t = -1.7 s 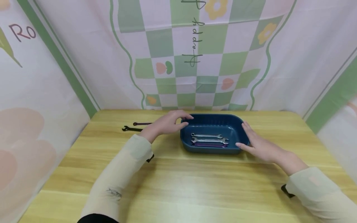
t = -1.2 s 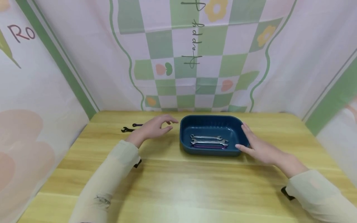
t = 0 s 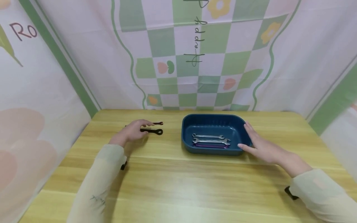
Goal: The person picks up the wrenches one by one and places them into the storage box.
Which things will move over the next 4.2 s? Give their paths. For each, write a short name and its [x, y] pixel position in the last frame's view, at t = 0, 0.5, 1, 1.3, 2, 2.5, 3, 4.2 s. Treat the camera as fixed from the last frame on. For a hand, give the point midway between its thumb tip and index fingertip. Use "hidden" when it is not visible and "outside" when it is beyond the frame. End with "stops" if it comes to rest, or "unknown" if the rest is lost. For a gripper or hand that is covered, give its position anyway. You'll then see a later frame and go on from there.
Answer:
left hand: [158, 129] [155, 130] [155, 131] [154, 131] [151, 132] [152, 132] [152, 133] [151, 135]

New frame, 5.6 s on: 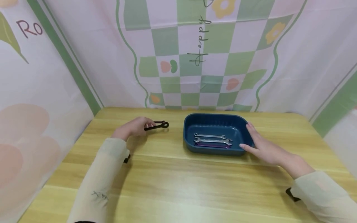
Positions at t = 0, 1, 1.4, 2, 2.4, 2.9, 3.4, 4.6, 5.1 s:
black combination wrench: [149, 128] [162, 122] [172, 121] [186, 119] [194, 119] [205, 122] [213, 122] [217, 126] [215, 128]
left hand: [156, 129] [169, 124] [179, 122] [193, 120] [201, 121] [211, 123] [219, 124] [224, 127] [223, 129]

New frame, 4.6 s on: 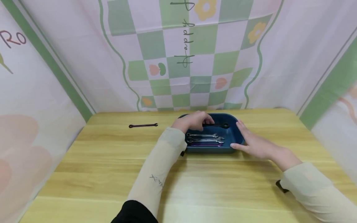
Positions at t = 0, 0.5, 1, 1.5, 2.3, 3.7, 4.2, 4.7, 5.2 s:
black combination wrench: [208, 125] [206, 127] [206, 129] [206, 130] stops

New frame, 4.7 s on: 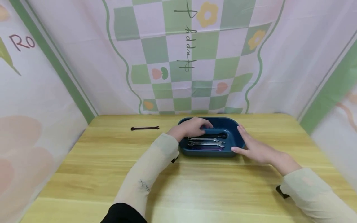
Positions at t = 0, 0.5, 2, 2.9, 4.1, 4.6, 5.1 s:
left hand: [216, 129] [214, 129] [179, 125] [158, 127] [155, 128] stops

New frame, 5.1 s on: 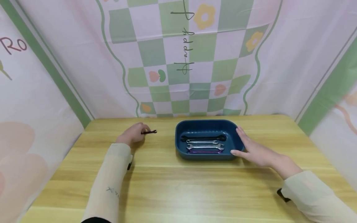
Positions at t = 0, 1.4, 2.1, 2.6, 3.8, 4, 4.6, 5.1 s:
small purple wrench: [143, 133] [145, 134] [146, 136] [148, 135] [154, 130] [156, 129] [163, 128] [171, 129]
left hand: [155, 133] [154, 136] [155, 137] [158, 136] [161, 131] [162, 130] [170, 130] [178, 130]

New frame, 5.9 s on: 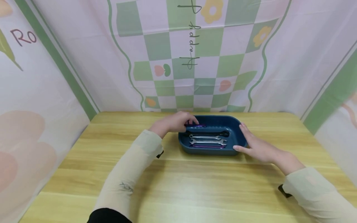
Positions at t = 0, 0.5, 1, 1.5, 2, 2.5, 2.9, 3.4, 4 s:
small purple wrench: [190, 126] [200, 126] [205, 128] [209, 128] [208, 128] [208, 129] stops
left hand: [198, 126] [206, 127] [212, 129] stops

